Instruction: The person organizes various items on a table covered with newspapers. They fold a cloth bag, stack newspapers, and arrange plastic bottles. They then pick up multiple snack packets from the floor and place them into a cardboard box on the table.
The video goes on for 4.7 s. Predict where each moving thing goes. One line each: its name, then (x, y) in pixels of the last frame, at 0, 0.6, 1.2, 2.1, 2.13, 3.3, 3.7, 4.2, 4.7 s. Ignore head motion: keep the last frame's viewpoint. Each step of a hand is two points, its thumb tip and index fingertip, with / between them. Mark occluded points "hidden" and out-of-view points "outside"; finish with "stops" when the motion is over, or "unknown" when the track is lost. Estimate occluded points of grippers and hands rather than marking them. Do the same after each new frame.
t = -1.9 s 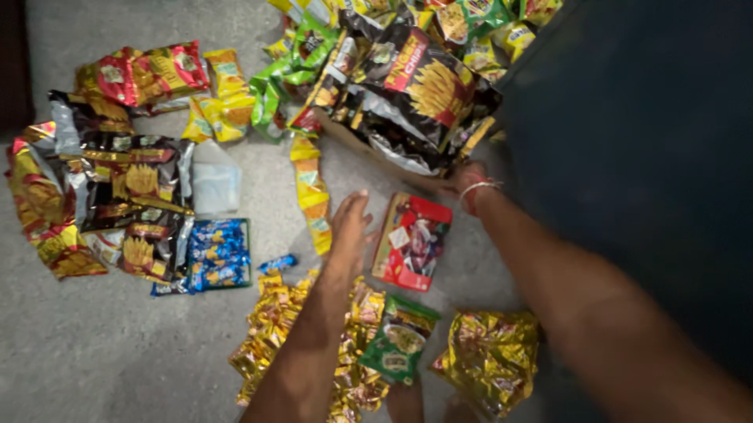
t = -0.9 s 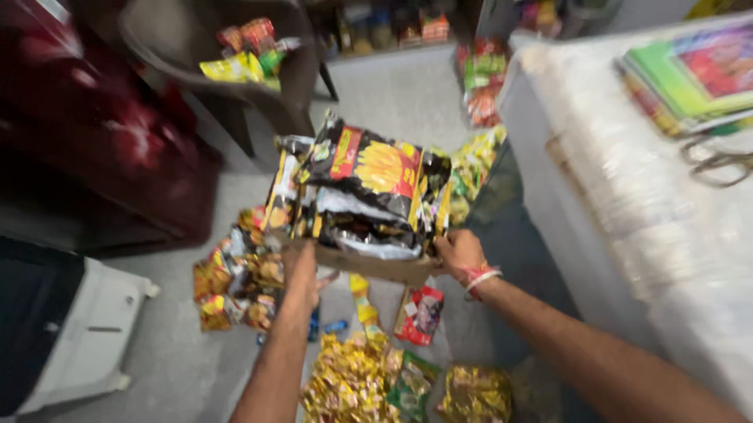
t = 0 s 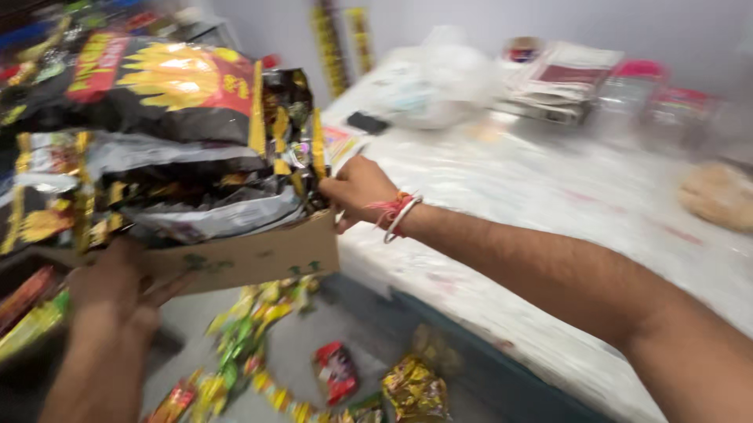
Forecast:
cardboard box of black chip packets: (165, 176) (608, 148) outside outside outside outside outside outside outside
left hand: (127, 245)/(126, 244) (491, 166)/(492, 163) (740, 185)/(732, 186) outside outside outside outside outside outside
right hand: (321, 186)/(331, 211) (726, 231)/(713, 256) outside outside outside outside outside outside outside

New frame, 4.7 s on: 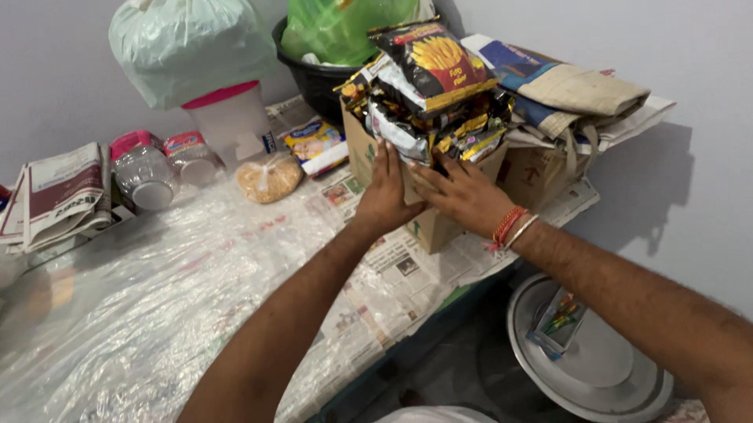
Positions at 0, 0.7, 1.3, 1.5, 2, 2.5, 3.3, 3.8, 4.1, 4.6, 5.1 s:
left hand: (428, 204)/(388, 143) (404, 210)/(389, 153) (353, 208)/(360, 164) (321, 223)/(328, 181) (194, 330)/(195, 305) outside outside outside outside outside unknown
right hand: (438, 205)/(414, 178) (436, 199)/(416, 187) (391, 213)/(359, 190) (362, 226)/(325, 205) (242, 326)/(189, 322) outside outside outside outside outside unknown

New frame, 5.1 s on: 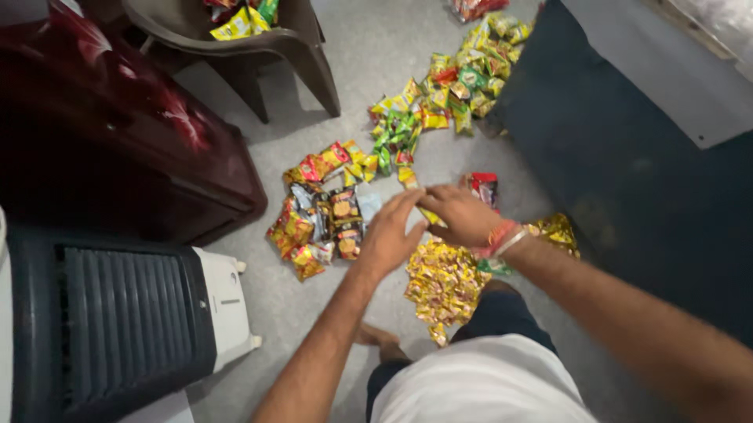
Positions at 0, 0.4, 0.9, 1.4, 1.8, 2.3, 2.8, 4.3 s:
black finger chips packet strip: (346, 222) (346, 222) (346, 222) (346, 222) (321, 196) (324, 198) (310, 200) outside
black finger chips packet strip: (315, 211) (315, 211) (315, 211) (315, 211) (287, 179) (288, 177) (261, 183) (249, 56)
left hand: (425, 222)/(420, 186) (339, 207)/(333, 182) (304, 202)/(296, 192) (296, 178)/(287, 176) (293, 181)/(283, 179) (293, 176)/(289, 176) (259, 185)/(255, 185) outside
right hand: (427, 227)/(413, 196) (350, 211)/(340, 183) (311, 196)/(312, 183) (303, 179)/(307, 172) (316, 177)/(322, 173) (317, 174)/(332, 171) (308, 184)/(310, 183) outside

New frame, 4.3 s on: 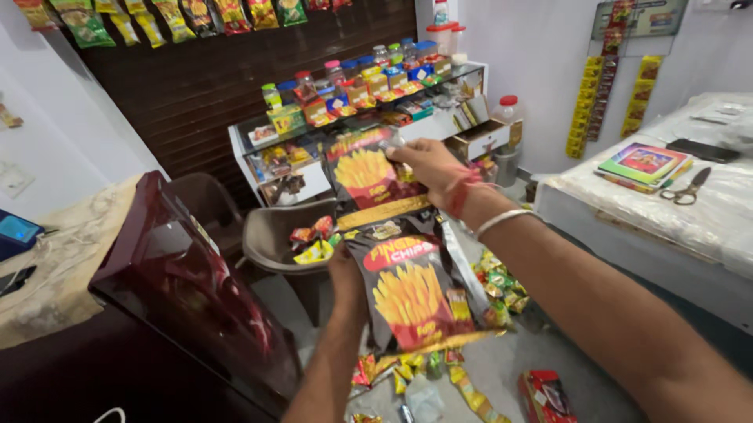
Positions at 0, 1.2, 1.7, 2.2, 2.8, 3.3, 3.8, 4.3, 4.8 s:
black finger chips packet strip: (391, 235) (648, 285) outside outside outside outside outside outside outside
black finger chips packet strip: (468, 294) (521, 318) outside outside outside outside outside outside outside
left hand: (352, 246)/(359, 239) (530, 279)/(531, 274) outside outside outside outside outside outside outside
right hand: (389, 154)/(394, 161) outside/(716, 259) outside unknown

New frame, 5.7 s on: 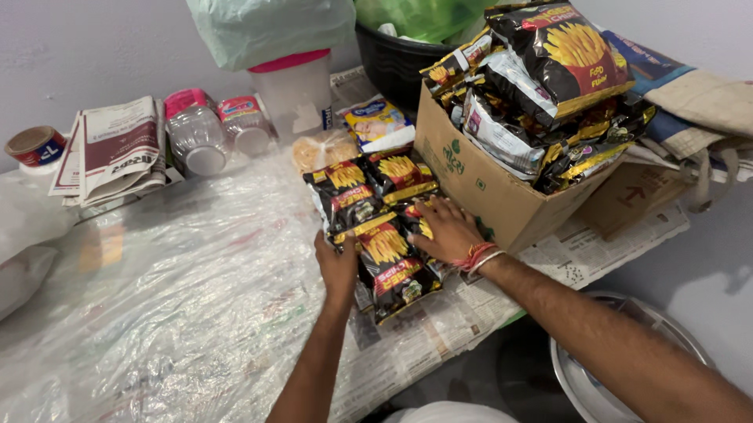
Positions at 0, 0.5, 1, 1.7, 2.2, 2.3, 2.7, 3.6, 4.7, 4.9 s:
black finger chips packet strip: (369, 237) (371, 234) (376, 223) (376, 223) hidden hidden hidden hidden hidden hidden
left hand: (351, 234)/(328, 225) (363, 241)/(327, 225) (401, 260)/(361, 232) outside outside outside unknown
right hand: (413, 240)/(421, 203) (418, 255)/(424, 206) (411, 251)/(415, 200) outside outside outside unknown

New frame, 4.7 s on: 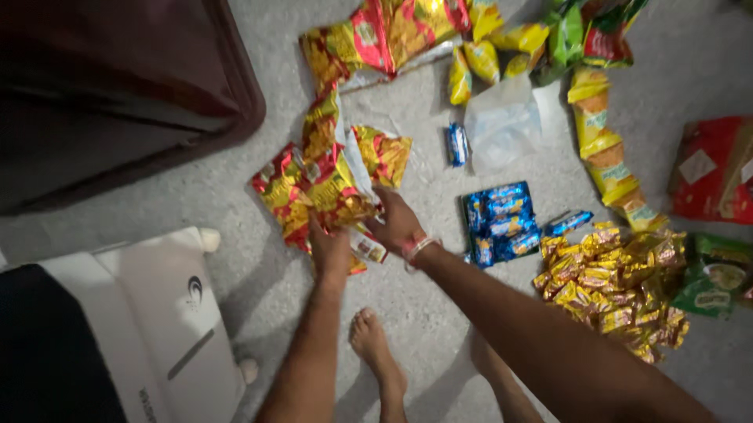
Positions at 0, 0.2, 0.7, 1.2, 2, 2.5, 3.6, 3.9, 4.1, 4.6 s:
red and yellow sev puri packet strip: (339, 179) (331, 165) (363, 205) (369, 214) (503, 220) (340, 227) (440, 193) (323, 190) (330, 184) (313, 158)
red and yellow sev puri packet strip: (294, 211) (294, 211) (294, 211) (294, 211) (294, 211) (294, 211) (338, 186) (424, 224) (424, 218) (398, 223)
left hand: (346, 223)/(320, 205) (333, 209)/(332, 203) (344, 241)/(333, 220) (348, 265)/(330, 233) (492, 307)/(404, 190) (294, 215)/(294, 185) (304, 199)/(312, 196) (321, 183)/(337, 177) (299, 191)/(322, 178) (271, 185)/(308, 163)
right hand: (366, 223)/(373, 190) (348, 208)/(359, 174) (381, 210)/(378, 195) (417, 247)/(412, 202) (568, 148)/(554, 153) (359, 242)/(379, 188) (430, 193)/(429, 131) (344, 188)/(342, 135) (349, 178)/(338, 156) (334, 154)/(347, 146)

